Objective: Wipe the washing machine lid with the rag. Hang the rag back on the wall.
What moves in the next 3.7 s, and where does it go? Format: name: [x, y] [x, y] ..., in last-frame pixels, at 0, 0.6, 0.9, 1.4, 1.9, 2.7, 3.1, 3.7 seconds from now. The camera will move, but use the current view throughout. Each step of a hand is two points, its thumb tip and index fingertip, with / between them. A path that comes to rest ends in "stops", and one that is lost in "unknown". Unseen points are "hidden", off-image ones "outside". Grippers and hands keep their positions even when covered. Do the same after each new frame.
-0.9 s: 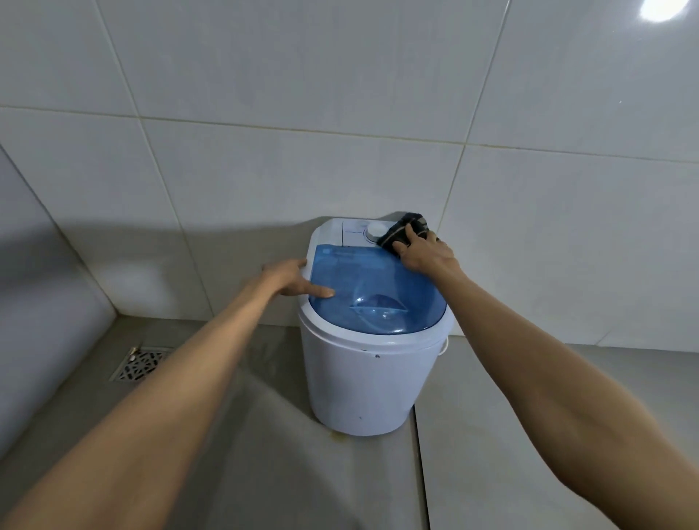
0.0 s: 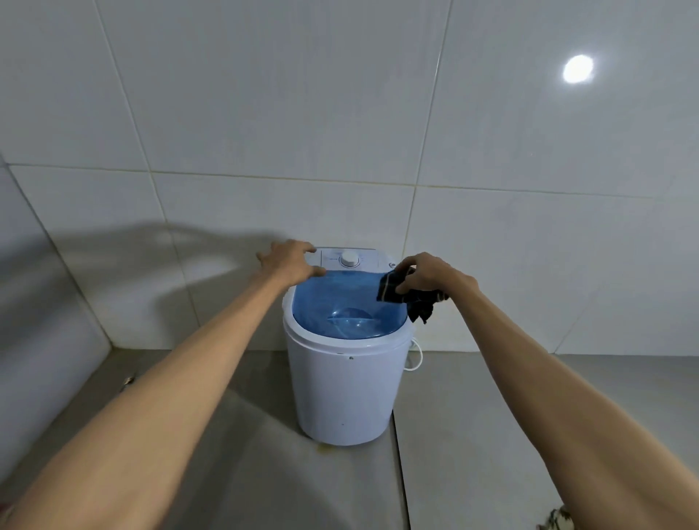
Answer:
black plaid rag: [411, 293] [349, 249] [348, 245] [354, 235] [327, 227] [239, 126] outside outside
left hand: [329, 272]/[314, 250] [341, 225]/[343, 215] [342, 213]/[338, 196] [330, 223]/[323, 209] [315, 179]/[316, 181] [228, 97]/[227, 94] outside outside
right hand: [400, 291]/[396, 274] [369, 246]/[369, 215] [363, 211]/[375, 209] [392, 161]/[400, 157] [361, 209]/[356, 185] [254, 94]/[262, 106] outside outside

